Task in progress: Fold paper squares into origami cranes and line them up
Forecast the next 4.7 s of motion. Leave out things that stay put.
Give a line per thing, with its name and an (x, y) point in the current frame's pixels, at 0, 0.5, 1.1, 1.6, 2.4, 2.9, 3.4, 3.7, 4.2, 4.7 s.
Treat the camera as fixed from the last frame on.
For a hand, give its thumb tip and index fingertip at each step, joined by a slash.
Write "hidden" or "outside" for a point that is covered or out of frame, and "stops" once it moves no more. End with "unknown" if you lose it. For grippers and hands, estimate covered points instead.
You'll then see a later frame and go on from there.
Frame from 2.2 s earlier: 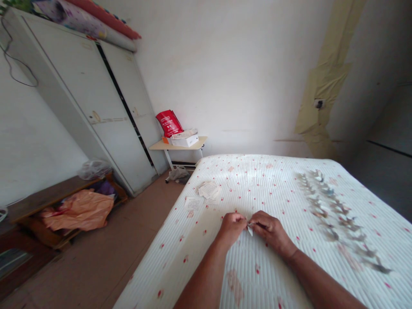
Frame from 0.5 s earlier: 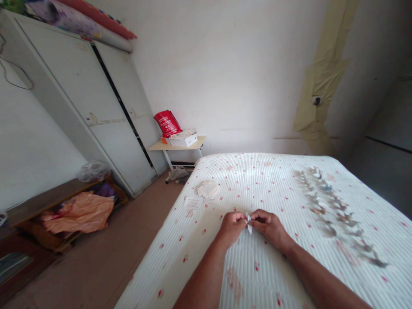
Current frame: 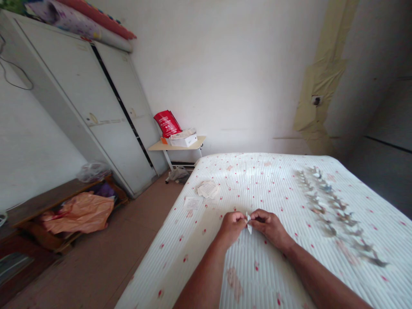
left hand: (246, 221)/(247, 227) (245, 222)/(247, 227) (246, 221)/(248, 226) (248, 222)/(250, 227) (247, 221)/(248, 224) (247, 221)/(248, 225) (247, 218)/(248, 222) (248, 218)/(249, 223) (248, 217)/(250, 217) (249, 216)/(249, 219)

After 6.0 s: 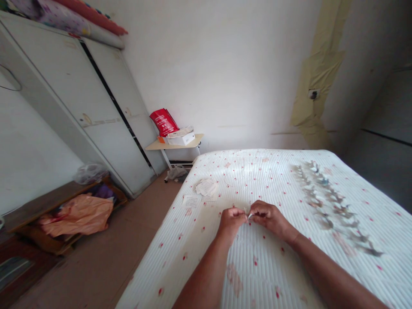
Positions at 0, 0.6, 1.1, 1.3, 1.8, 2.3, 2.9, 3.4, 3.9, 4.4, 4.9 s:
small folded paper piece: (249, 215) (246, 214) (244, 212) (245, 212) (242, 209) stops
left hand: (247, 217)/(248, 220) (247, 216)/(247, 219) (244, 214)/(245, 216) (243, 214)/(244, 216) (241, 212)/(242, 212) (241, 212)/(242, 212) (241, 210)/(240, 210) (239, 209)/(240, 207) (243, 211)/(243, 214) stops
right hand: (250, 217)/(251, 220) (248, 215)/(249, 216) (247, 212)/(249, 213) (247, 212)/(246, 210) (244, 210)/(247, 210) (243, 209)/(246, 208) (242, 205)/(246, 206) (242, 206)/(244, 206) (244, 208)/(246, 207) (243, 211)/(245, 213) (244, 209)/(246, 213)

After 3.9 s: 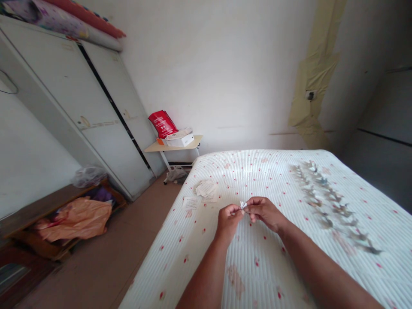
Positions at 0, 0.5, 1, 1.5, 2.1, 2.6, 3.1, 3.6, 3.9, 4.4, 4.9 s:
small folded paper piece: (243, 206) (242, 206) (241, 206) (241, 207) (241, 205) (244, 208) (247, 209) (247, 212) (249, 215) (253, 222) (254, 223)
left hand: (243, 212)/(243, 215) (241, 212)/(240, 215) (241, 212)/(240, 215) (241, 211)/(241, 214) (240, 210)/(241, 212) (244, 214)/(244, 212) (247, 213)/(247, 214) (244, 215)/(246, 214) (243, 217)/(249, 210) (248, 225)/(252, 223) (251, 225)/(253, 224)
right hand: (245, 209)/(246, 208) (243, 212)/(245, 213) (244, 210)/(246, 213) (244, 211)/(246, 215) (244, 208)/(245, 212) (248, 209)/(248, 212) (249, 212)/(249, 211) (253, 217)/(252, 217) (253, 220)/(253, 223) (270, 223)/(261, 220) (263, 222)/(262, 228)

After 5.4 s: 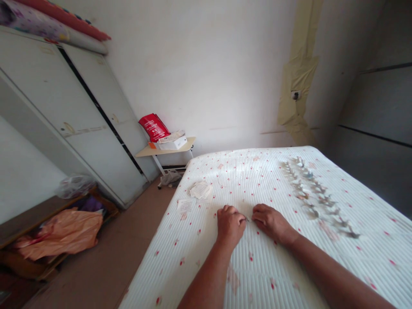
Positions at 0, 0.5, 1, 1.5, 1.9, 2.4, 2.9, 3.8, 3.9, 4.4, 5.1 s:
right hand: (256, 219)/(256, 226) (253, 220)/(254, 226) (260, 220)/(251, 219) (256, 216)/(250, 213) (254, 216)/(252, 221) stops

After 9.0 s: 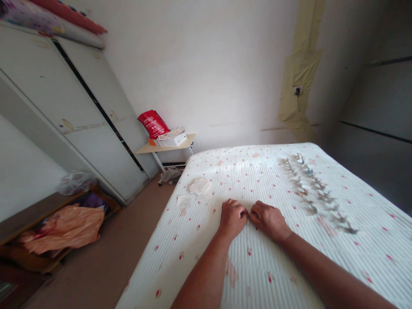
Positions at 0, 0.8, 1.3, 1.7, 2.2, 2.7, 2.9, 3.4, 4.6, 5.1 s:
left hand: (244, 215)/(246, 216) (243, 216)/(247, 211) (239, 214)/(243, 213) (240, 214)/(243, 212) (238, 215)/(240, 211) (245, 222)/(244, 213) stops
right hand: (252, 213)/(254, 216) (262, 215)/(253, 211) (259, 204)/(252, 207) (255, 209)/(243, 209) (255, 211)/(244, 209) (254, 211)/(251, 214) (254, 211)/(250, 211) (252, 210)/(253, 214) stops

